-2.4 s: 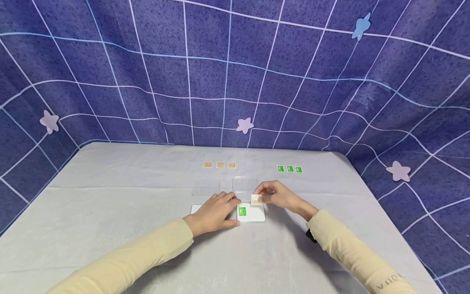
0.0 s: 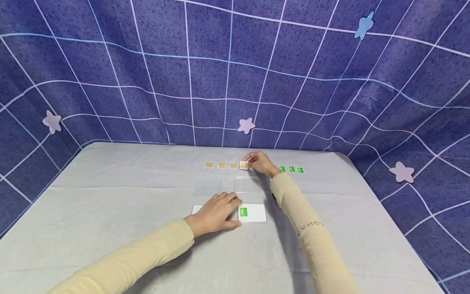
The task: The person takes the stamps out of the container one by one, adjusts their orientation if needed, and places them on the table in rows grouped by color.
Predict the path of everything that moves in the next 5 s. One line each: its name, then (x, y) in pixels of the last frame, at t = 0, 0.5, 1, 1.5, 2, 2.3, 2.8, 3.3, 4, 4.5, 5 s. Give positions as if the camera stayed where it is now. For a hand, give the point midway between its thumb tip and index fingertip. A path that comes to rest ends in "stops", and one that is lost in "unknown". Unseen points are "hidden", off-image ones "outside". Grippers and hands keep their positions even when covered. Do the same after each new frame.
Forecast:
right hand: (240, 164) (240, 164) (239, 163) (239, 164) (239, 165) (240, 166) (240, 166) (241, 166) (241, 168) (245, 170) (249, 176)

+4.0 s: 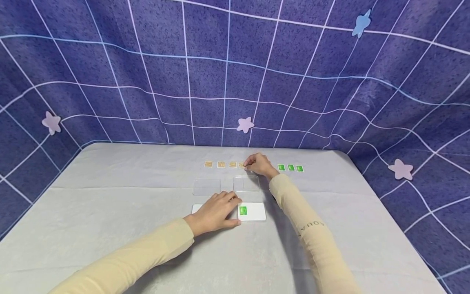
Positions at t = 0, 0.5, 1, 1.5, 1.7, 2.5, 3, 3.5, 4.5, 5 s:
right hand: (240, 167) (244, 169) (248, 175) (250, 188) (249, 194) (243, 206) (241, 207) (239, 210) (241, 210) (243, 205)

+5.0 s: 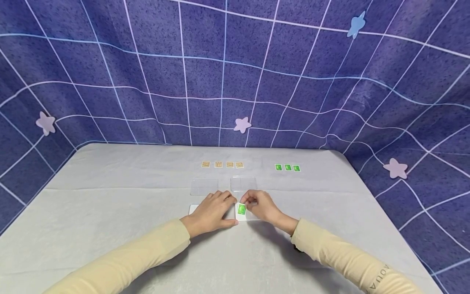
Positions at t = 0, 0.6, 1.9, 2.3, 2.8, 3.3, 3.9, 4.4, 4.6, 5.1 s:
green postage stamp: (242, 209) (249, 199) (267, 172) (269, 167) stops
right hand: (241, 205) (246, 195) (265, 168) (268, 163) stops

